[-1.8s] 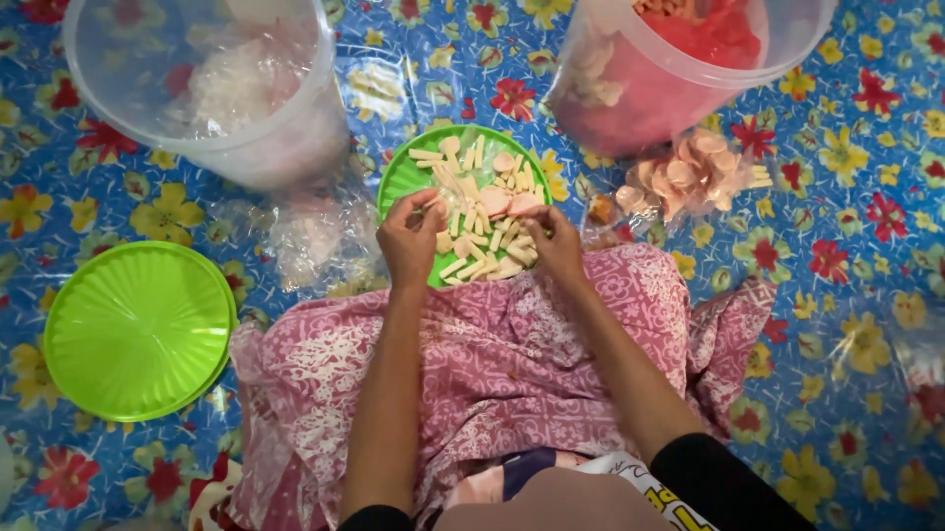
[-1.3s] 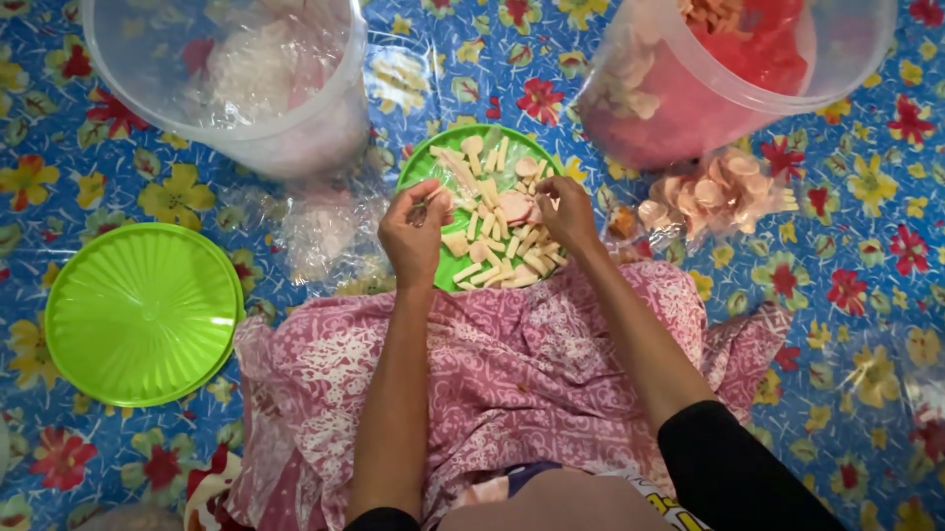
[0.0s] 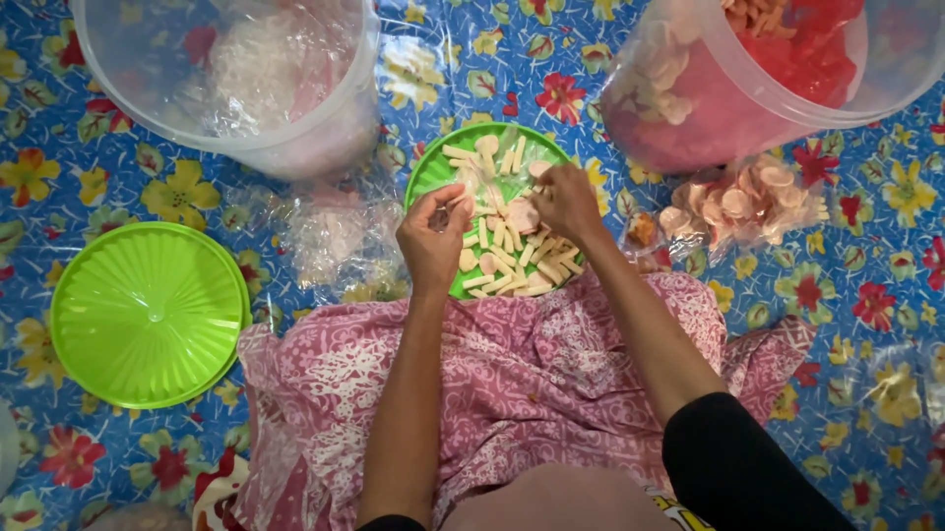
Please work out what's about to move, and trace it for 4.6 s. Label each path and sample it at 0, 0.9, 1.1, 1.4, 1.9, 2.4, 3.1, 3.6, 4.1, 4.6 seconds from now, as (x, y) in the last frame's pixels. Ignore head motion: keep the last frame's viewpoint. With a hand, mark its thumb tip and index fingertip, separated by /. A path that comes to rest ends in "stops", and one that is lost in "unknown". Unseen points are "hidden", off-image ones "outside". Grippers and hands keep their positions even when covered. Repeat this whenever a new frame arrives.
small clear plastic bag: (480, 186) (482, 195) (485, 200) (480, 198) (478, 196) (481, 199) (485, 199) (527, 255) (532, 268) (533, 270)
left hand: (467, 201)/(459, 186) (468, 208)/(460, 191) (471, 210)/(464, 193) (467, 210)/(460, 192) (468, 210)/(459, 190) (466, 211)/(460, 190) (473, 214)/(469, 194) (512, 258)/(518, 240) (523, 275)/(532, 256) (520, 277)/(530, 261)
right hand: (529, 201)/(535, 188) (545, 198)/(551, 188) (557, 206)/(563, 196) (548, 209)/(553, 184) (460, 277)/(462, 256) (524, 277)/(521, 257) (520, 226)/(521, 220) (555, 261)/(554, 253) (553, 262)/(557, 254) (548, 265)/(552, 257)

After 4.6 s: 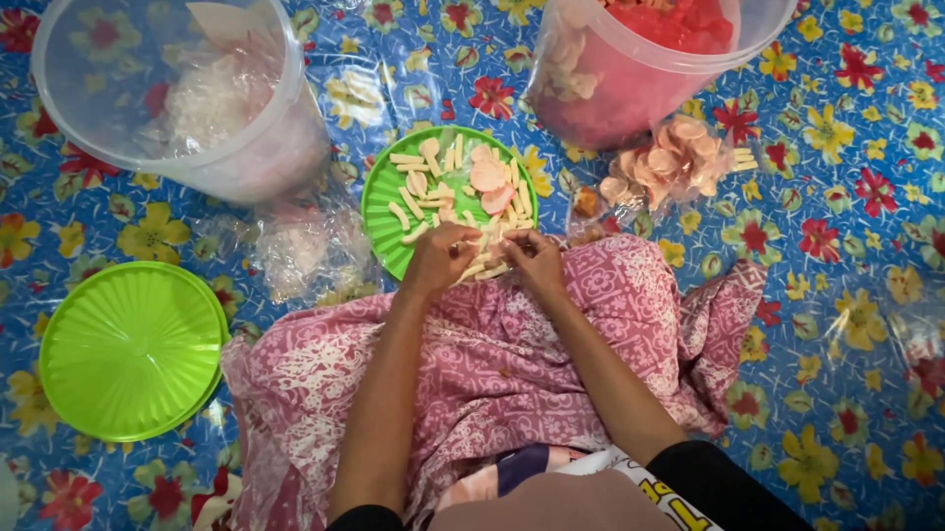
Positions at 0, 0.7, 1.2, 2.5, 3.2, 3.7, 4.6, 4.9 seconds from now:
small clear plastic bag: (489, 248) (484, 237) (487, 234) (485, 247) (484, 242) (487, 235) (456, 199) (461, 204)
round pink cracker: hidden hidden hidden hidden hidden (484, 146) (483, 152) (503, 193)
left hand: (476, 254)/(482, 237) (465, 236)/(468, 219) (475, 234)/(476, 214) (484, 259)/(473, 194) (487, 253)/(491, 204) (482, 237)/(486, 215) (450, 209)/(448, 186) (455, 215)/(452, 189)
right hand: (503, 242)/(507, 235) (507, 234)/(511, 229) (512, 228)/(515, 223) (498, 245)/(506, 229) (493, 241)/(500, 234) (489, 231)/(495, 224) (489, 153)/(487, 141) (504, 198)/(511, 187)

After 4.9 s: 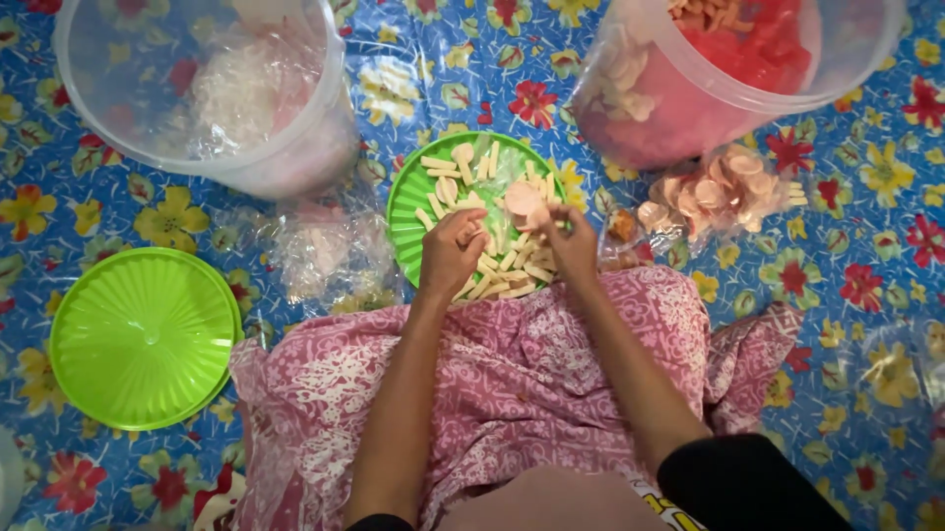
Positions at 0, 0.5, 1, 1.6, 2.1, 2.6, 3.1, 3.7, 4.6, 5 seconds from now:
small clear plastic bag: (495, 227) (510, 256) (510, 260) (512, 254) (512, 252) (511, 253) (517, 259) (520, 258) (514, 256) (510, 260)
round pink cracker: (537, 215) (529, 250) (527, 257) (526, 253) (523, 250) (521, 255) (521, 258) (522, 262) (524, 253) (512, 252)
left hand: (487, 238)/(487, 211) (495, 260)/(502, 236) (501, 267)/(507, 241) (500, 257)/(506, 233) (498, 256)/(505, 228) (496, 252)/(501, 227) (510, 262)/(514, 242) (499, 252)/(499, 238) (502, 256)/(503, 244) (508, 265)/(510, 238)
right hand: (538, 220)/(546, 208) (534, 255)/(541, 240) (532, 257)/(540, 243) (534, 254)/(540, 240) (530, 253)/(536, 238) (522, 259)/(520, 245) (521, 261)/(520, 255) (545, 251)/(540, 238) (523, 251)/(534, 245) (520, 254)/(524, 244)

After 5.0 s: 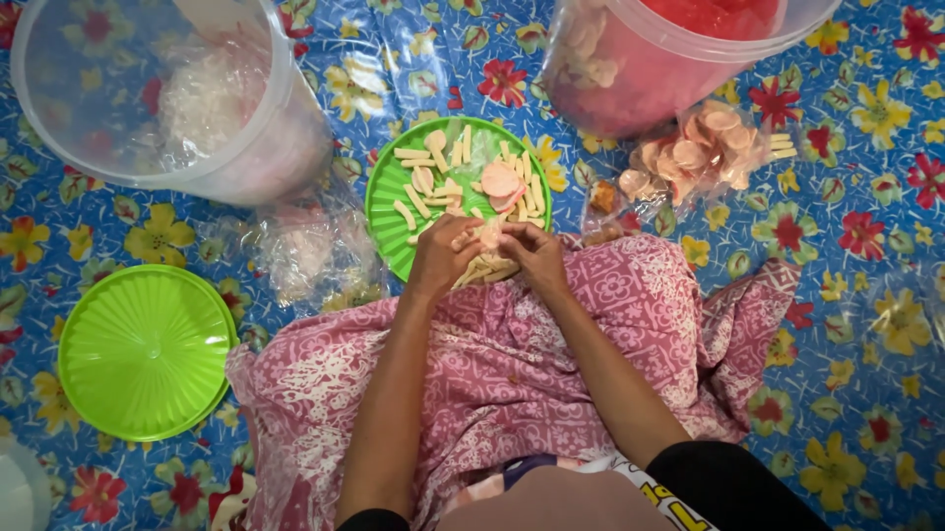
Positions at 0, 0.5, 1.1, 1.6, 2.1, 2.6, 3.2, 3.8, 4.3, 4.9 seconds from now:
small clear plastic bag: (489, 243) (487, 245) (459, 225) (438, 211) (434, 202) (441, 208) (460, 226) stops
round pink cracker: (489, 236) (492, 240) (465, 215) (435, 204) (435, 198) (440, 203) (456, 219) (456, 220) (463, 224) (469, 227)
round pink cracker: hidden hidden hidden (438, 264) (462, 233) (488, 200) (480, 219) (480, 226) (471, 228) (470, 230)
left hand: (485, 249)/(484, 221) (490, 251)/(472, 194) (465, 227)/(445, 196) (436, 210)/(417, 191) (433, 204)/(413, 184) (443, 210)/(426, 188) (460, 224)/(447, 197) (462, 225)/(448, 201) (472, 231)/(459, 202) (462, 214)/(458, 204)
right hand: (499, 237)/(503, 227) (507, 235)/(513, 231) (483, 228)/(499, 203) (482, 205)/(496, 187) (447, 264)/(445, 256) (493, 203)/(502, 185) (492, 216)/(493, 199) (494, 222)/(493, 204) (483, 221)/(482, 207) (489, 213)/(491, 206)

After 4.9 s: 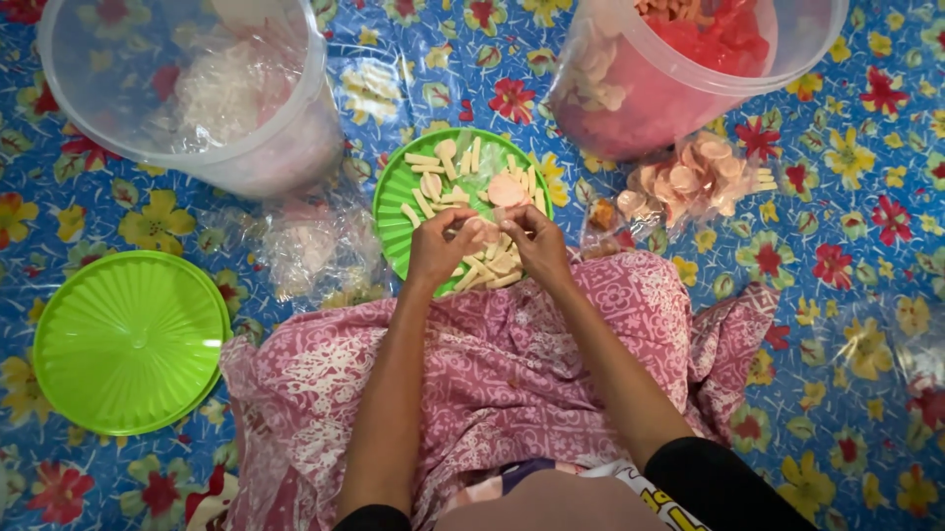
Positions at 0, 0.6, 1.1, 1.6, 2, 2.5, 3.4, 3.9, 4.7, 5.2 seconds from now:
small clear plastic bag: (481, 236) (482, 244) (477, 249) (478, 269) (540, 252) (797, 152) (765, 182) stops
small clear plastic bag: hidden hidden hidden hidden hidden hidden hidden (328, 251) (468, 260) (501, 279)
small clear plastic bag: hidden hidden hidden hidden hidden hidden hidden hidden (452, 269) (466, 299)
round pink cracker: (481, 235) (477, 243) (474, 251) (478, 271) hidden hidden hidden hidden hidden hidden
left hand: (476, 222)/(472, 212) (484, 240)/(480, 228) (483, 238)/(481, 231) (485, 246)/(485, 247) (468, 215)/(475, 217) (466, 218)/(464, 215) (320, 204)/(316, 203) (350, 211)/(351, 211) (463, 228)/(460, 221) (486, 278)/(486, 258)
right hand: (501, 222)/(504, 216) (496, 241)/(508, 218) (492, 247)/(492, 241) (495, 265)/(496, 259) (565, 265)/(566, 262) (786, 166)/(797, 150) (564, 243)/(563, 232) (562, 242)/(560, 232) (544, 253)/(527, 237) (516, 270)/(514, 277)

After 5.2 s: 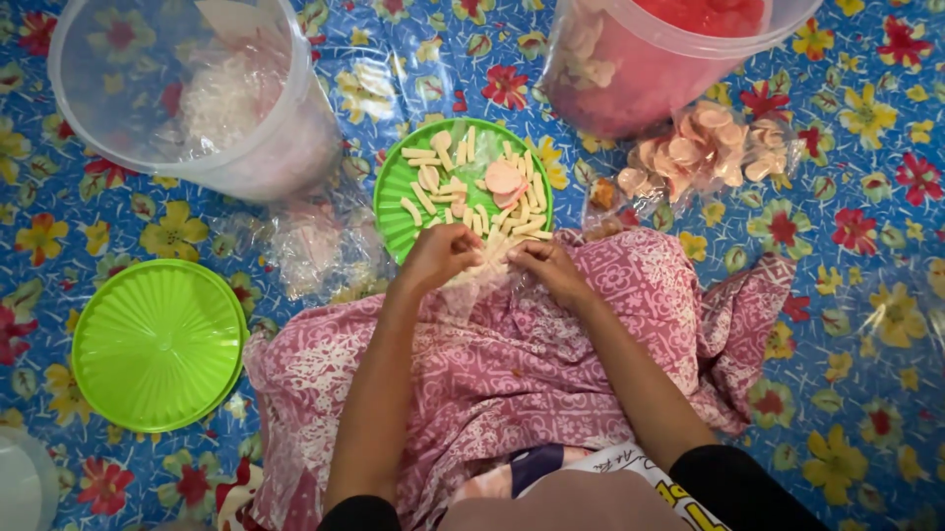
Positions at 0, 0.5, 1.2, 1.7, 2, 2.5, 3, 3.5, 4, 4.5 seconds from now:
small clear plastic bag: (495, 265) (513, 247) (509, 246) (504, 243) (506, 260) (505, 264) (504, 256) (504, 255) (499, 244) (499, 242)
small clear plastic bag: (464, 288) (358, 251) (342, 244) stops
left hand: (480, 266)/(479, 246) (356, 238)/(340, 216) (498, 258)/(496, 240) (462, 228)/(448, 202) (514, 241)/(510, 236) (499, 245)/(500, 241) (502, 254)/(493, 232) (501, 251)/(492, 230) (504, 236)/(497, 225) (493, 234)/(494, 210)
right hand: (508, 256)/(507, 263) (529, 235)/(526, 231) (528, 233)/(530, 231) (517, 237)/(519, 236) (511, 244)/(512, 242) (500, 251)/(503, 243) (506, 248)/(506, 242) (513, 247)/(519, 240) (519, 246)/(511, 238) (509, 241)/(512, 230)

